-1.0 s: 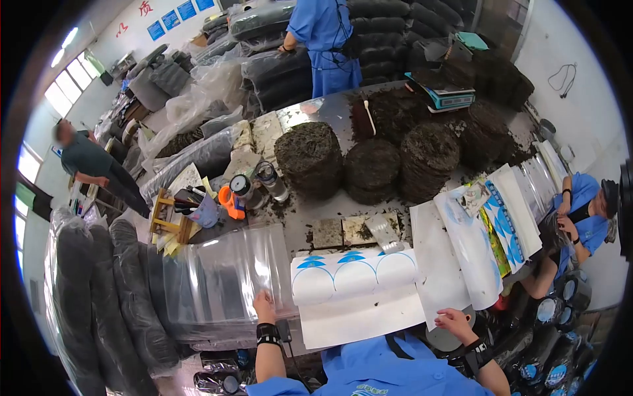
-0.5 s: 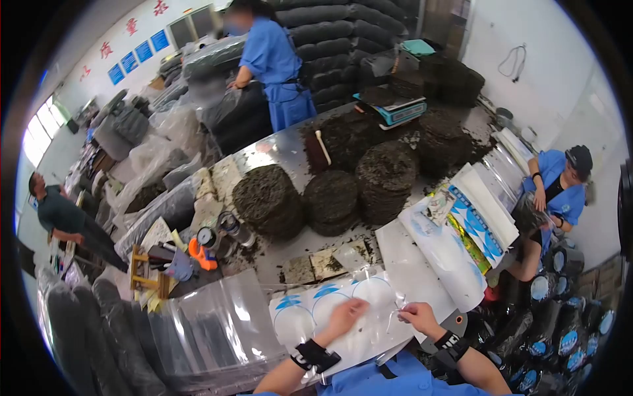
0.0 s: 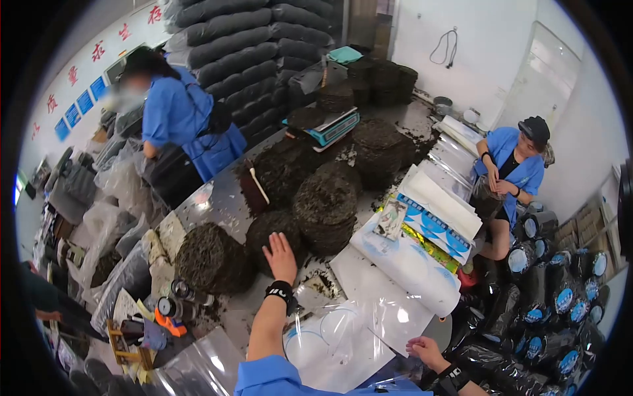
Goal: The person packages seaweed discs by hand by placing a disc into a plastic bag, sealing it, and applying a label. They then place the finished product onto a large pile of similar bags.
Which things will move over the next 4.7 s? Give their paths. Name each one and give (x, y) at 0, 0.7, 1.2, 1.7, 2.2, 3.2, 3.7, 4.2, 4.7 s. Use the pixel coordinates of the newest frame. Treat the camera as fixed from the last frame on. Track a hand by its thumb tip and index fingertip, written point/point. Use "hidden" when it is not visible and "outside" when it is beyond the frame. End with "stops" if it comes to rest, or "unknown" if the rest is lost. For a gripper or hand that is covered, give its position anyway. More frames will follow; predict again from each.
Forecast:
clear plastic bag: (368, 325) (365, 325) (359, 322) (362, 322) (366, 317) (401, 323) (496, 351) (483, 346) (506, 345)
stack of dark seaweed discs: (205, 254) (201, 222) (199, 248) (167, 234) (171, 260) (182, 269) (421, 331) (435, 298) (447, 311)
left hand: (288, 254)/(280, 233) (218, 266)/(211, 241) (223, 283)/(204, 248) (176, 262)/(153, 250) (164, 300)/(166, 283) (181, 293)/(189, 285) (411, 344)/(408, 335) (450, 326)/(447, 314) (463, 333)/(448, 314)
right hand: (413, 346)/(409, 342) (410, 341)/(407, 341) (409, 343)/(406, 343) (413, 343)/(411, 343) (412, 341)/(409, 341) (436, 334)/(432, 331) (508, 314)/(495, 323) (480, 325)/(486, 313) (517, 307)/(517, 307)

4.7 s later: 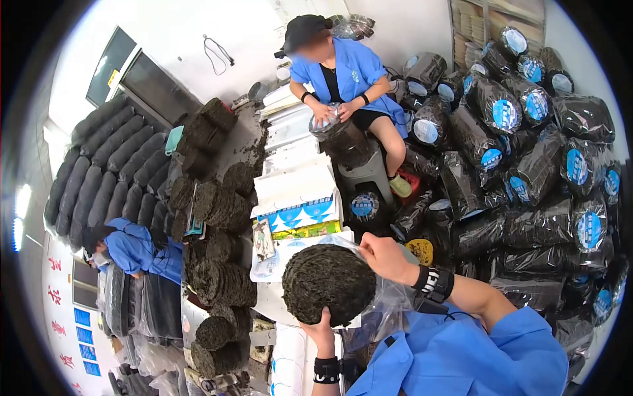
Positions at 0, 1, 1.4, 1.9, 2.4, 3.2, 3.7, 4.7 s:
clear plastic bag: (381, 295) (398, 259) (406, 266) (404, 267) (404, 263) (396, 277) (372, 300) (301, 320)
stack of dark seaweed discs: (328, 284) (376, 273) (395, 275) (393, 273) (396, 267) (393, 276) hidden hidden
left hand: (327, 308)/(303, 302) (361, 297)/(362, 284) (384, 280)/(382, 280) (387, 275)/(377, 274) (387, 287)/(385, 276) (410, 291)/(384, 269) (385, 295)/(385, 290) (247, 375)/(246, 374)
right hand: (360, 249)/(364, 246) (351, 305)/(350, 297) (403, 303)/(402, 296) (401, 308)/(401, 304) (392, 314)/(393, 313) (389, 302)/(388, 301) (341, 293)/(345, 294) (299, 304)/(304, 305)

